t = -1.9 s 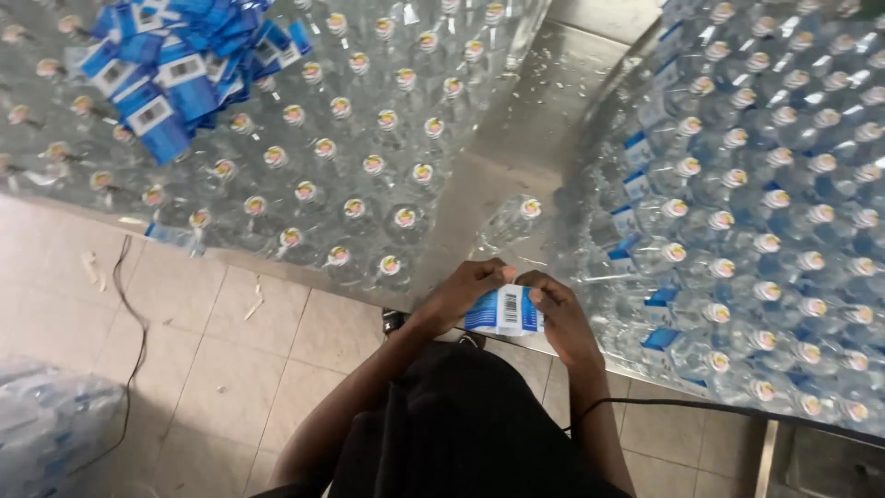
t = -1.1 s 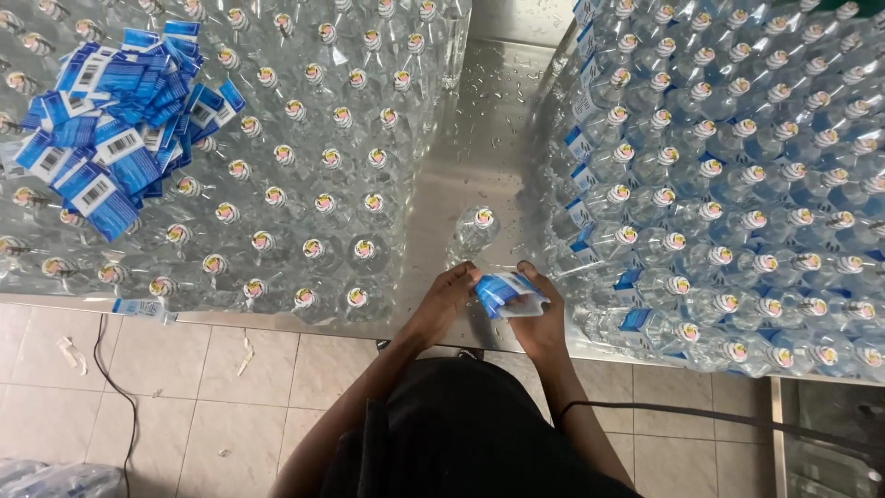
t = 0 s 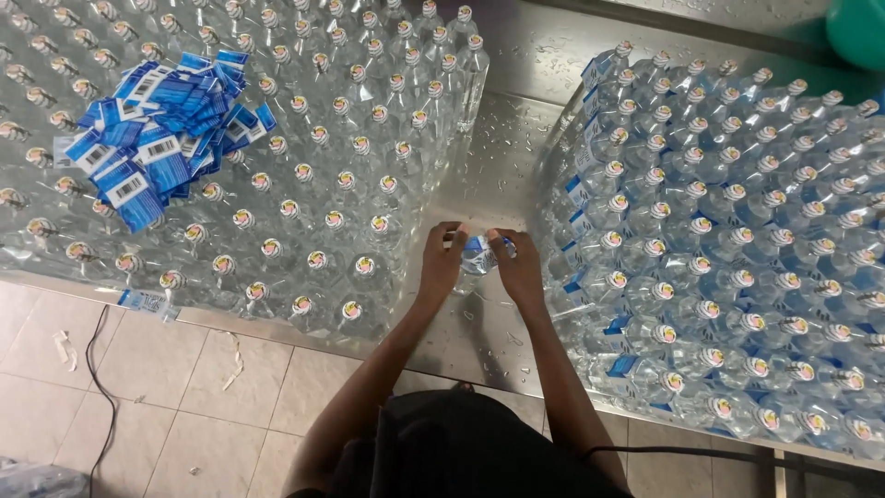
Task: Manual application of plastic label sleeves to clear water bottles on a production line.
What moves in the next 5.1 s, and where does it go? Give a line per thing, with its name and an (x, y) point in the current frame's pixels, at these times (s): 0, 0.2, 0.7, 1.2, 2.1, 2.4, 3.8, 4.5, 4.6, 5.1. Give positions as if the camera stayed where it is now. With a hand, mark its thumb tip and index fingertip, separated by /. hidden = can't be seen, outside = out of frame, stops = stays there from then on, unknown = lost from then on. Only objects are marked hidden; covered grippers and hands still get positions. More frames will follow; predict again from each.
clear water bottle: (476, 260) (475, 258) (478, 258) (477, 256) (477, 259) (476, 260) (473, 264) (550, 334) (568, 335) (583, 318)
blue and white label sleeve: (478, 250) (474, 247) (477, 247) (475, 250) (474, 261) (472, 264) (466, 269) (536, 323) (554, 325) (565, 313)
left hand: (463, 225)/(462, 223) (476, 245)/(470, 230) (466, 250)/(469, 230) (488, 267)/(465, 230) (459, 260)/(461, 237) (454, 261)/(460, 239) (449, 266)/(448, 263) (516, 315)/(517, 310) (517, 322)/(524, 317) (409, 326)/(425, 325)
right hand: (490, 230)/(492, 231) (484, 223)/(492, 231) (493, 255)/(499, 236) (496, 249)/(490, 235) (498, 259)/(494, 245) (485, 266)/(496, 244) (458, 294)/(504, 252) (521, 335)/(574, 333) (535, 336)/(553, 371) (475, 304)/(478, 297)

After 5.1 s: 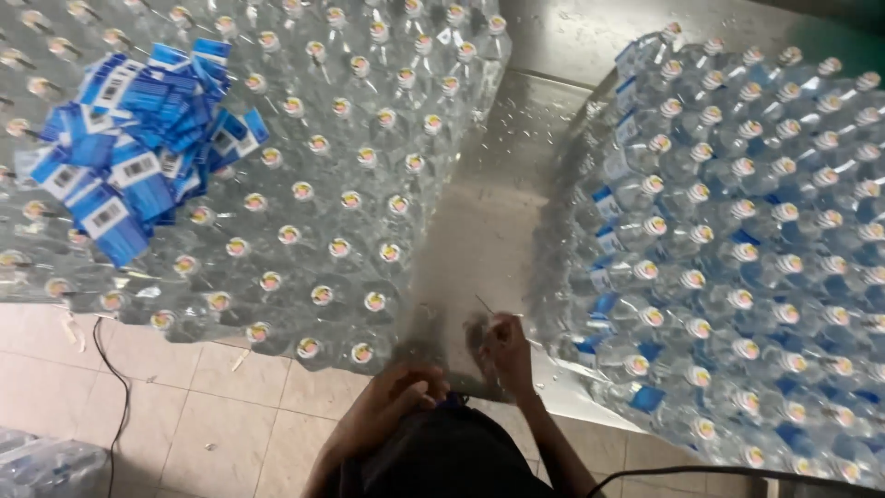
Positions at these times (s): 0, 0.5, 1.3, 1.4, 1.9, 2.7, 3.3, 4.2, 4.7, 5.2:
clear water bottle: (488, 58) (483, 63) (501, 254) (496, 279) (493, 291) (486, 316) stops
blue and white label sleeve: hidden hidden (65, 258) (83, 266) (478, 332) (487, 361) (455, 364) (491, 386) (490, 403) (497, 304)
left hand: (424, 381)/(440, 375) (125, 313)/(150, 302) (58, 275)/(47, 255) (60, 279)/(63, 271) (457, 336)/(452, 325) (454, 334)/(473, 334) (468, 364)/(454, 348) (465, 399)/(477, 364) (460, 398)/(473, 377) (455, 317)/(483, 310)
right hand: (489, 329)/(492, 320) (466, 79)/(491, 16) (492, 264)/(538, 234) (487, 295)/(529, 258) (499, 333)/(502, 302) (507, 340)/(510, 345) (470, 370)/(487, 345) (517, 366)/(511, 367) (489, 418)/(496, 394) (504, 347)/(510, 343)

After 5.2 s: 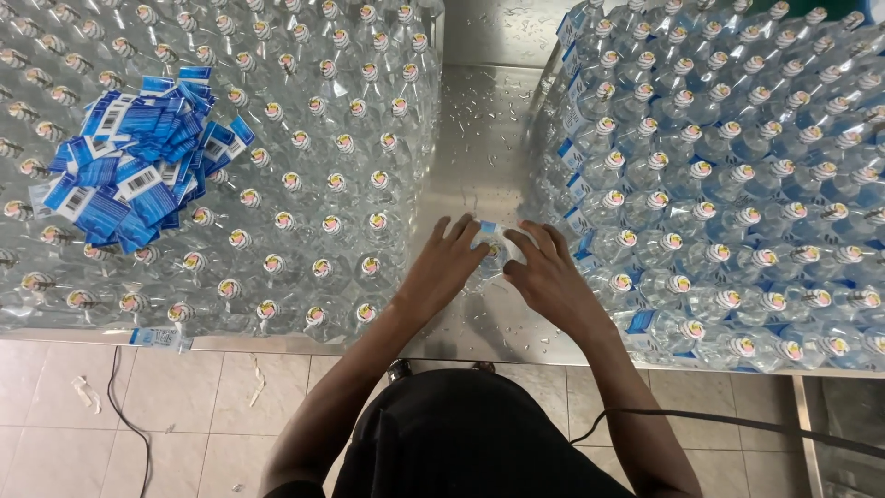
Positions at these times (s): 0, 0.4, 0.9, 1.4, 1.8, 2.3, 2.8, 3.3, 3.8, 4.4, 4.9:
clear water bottle: (489, 259) (488, 259) (491, 258) (491, 258) (491, 257) (490, 258) (490, 260) (490, 262) (492, 263) (489, 271) (521, 304)
blue and white label sleeve: (492, 242) (488, 253) (491, 246) (490, 247) (491, 250) (489, 252) (487, 266) (485, 270) (488, 271) (486, 277) (512, 300)
left hand: (458, 264)/(482, 253) (476, 244)/(486, 247) (475, 248)/(484, 218) (476, 254)/(481, 222) (474, 250)/(478, 227) (472, 252)/(480, 234) (464, 251)/(477, 237) (461, 250)/(471, 237) (469, 284)/(465, 268) (459, 273)/(463, 273) (484, 295)/(489, 297)
right hand: (506, 276)/(511, 273) (488, 284)/(494, 274) (504, 250)/(503, 244) (498, 264)/(506, 246) (504, 245)/(497, 230) (499, 262)/(499, 236) (485, 272)/(503, 235) (480, 278)/(507, 237) (474, 285)/(512, 245) (476, 300)/(502, 247) (485, 319)/(518, 300)

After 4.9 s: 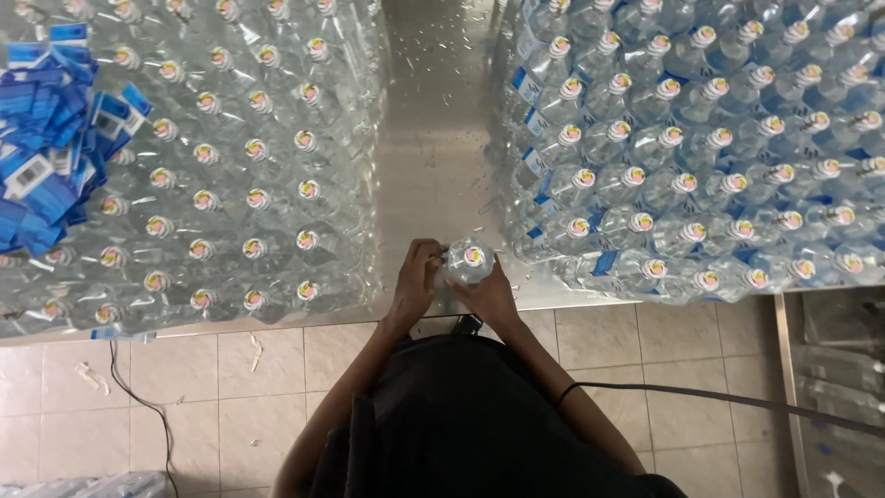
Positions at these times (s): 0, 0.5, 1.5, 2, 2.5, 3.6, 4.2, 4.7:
clear water bottle: (467, 264) (573, 281) (556, 290) stops
blue and white label sleeve: (454, 263) (553, 276) (546, 282) stops
clear water bottle: hidden hidden hidden hidden hidden (401, 100) (433, 176) (433, 176)
blue and white label sleeve: hidden hidden hidden hidden hidden (27, 228) (325, 218) (420, 257)
left hand: (435, 256)/(442, 256) (539, 277)/(536, 259) (327, 315)/(356, 291) unknown
right hand: (441, 279)/(478, 253) (538, 302)/(566, 313) (420, 272)/(420, 267) (329, 270)/(332, 246) (348, 202)/(350, 197) (398, 76)/(408, 61) (338, 212)/(365, 171) (421, 225)/(437, 249)

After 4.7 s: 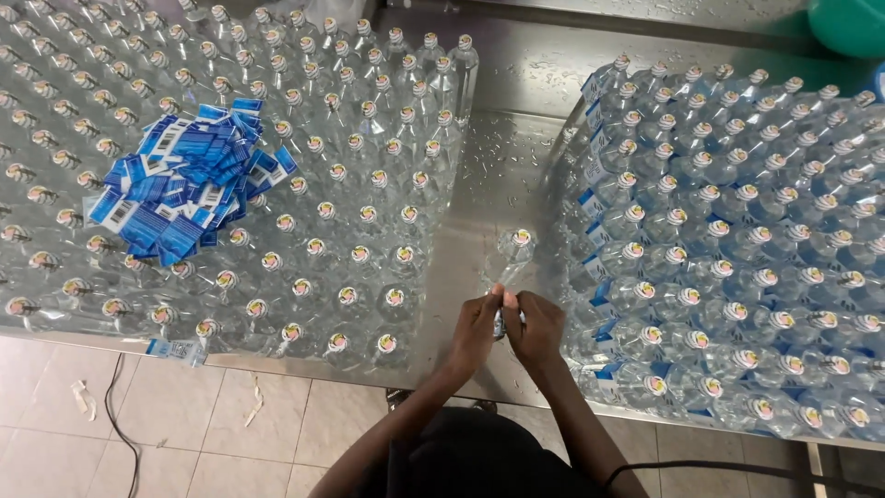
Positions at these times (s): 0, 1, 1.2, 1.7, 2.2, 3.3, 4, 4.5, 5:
blue and white label sleeve: (501, 321) (510, 322) (516, 324) (523, 321) (508, 319) (518, 258) (512, 241) stops
left hand: (491, 286)/(501, 322) (516, 312)/(500, 304) (518, 324)/(504, 295) (509, 320)/(510, 303) (493, 305)/(501, 293) (501, 246)/(506, 237) (510, 241)/(515, 224) (504, 242)/(504, 227) (507, 234)/(511, 216)
right hand: (509, 292)/(516, 317) (516, 324)/(522, 305) (523, 317)/(529, 310) (531, 309)/(531, 308) (527, 335)/(529, 329) (531, 282)/(528, 276) (518, 260)/(518, 253) (522, 265)/(519, 253) (537, 234)/(529, 223)

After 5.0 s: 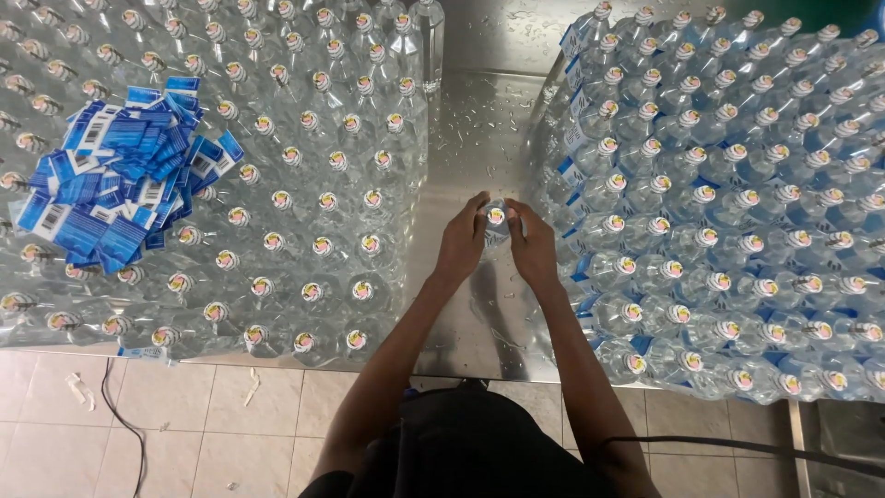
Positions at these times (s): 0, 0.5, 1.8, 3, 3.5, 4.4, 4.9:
clear water bottle: (494, 228) (497, 228) (490, 235) (522, 80) (532, 47) (520, 56) (520, 56)
blue and white label sleeve: (494, 221) (499, 220) (490, 239) (516, 78) (531, 43) stops
clear water bottle: (429, 39) (429, 39) (429, 39) (429, 39) (429, 39) (463, 120) (471, 238)
left hand: (481, 213)/(485, 193) (477, 215)/(481, 195) (462, 235)/(468, 220) unknown
right hand: (512, 212)/(504, 199) (511, 226)/(511, 208) (509, 240)/(515, 215) (501, 109)/(542, 97) (508, 81)/(544, 72) (440, 147)/(467, 125) (454, 258)/(472, 244)

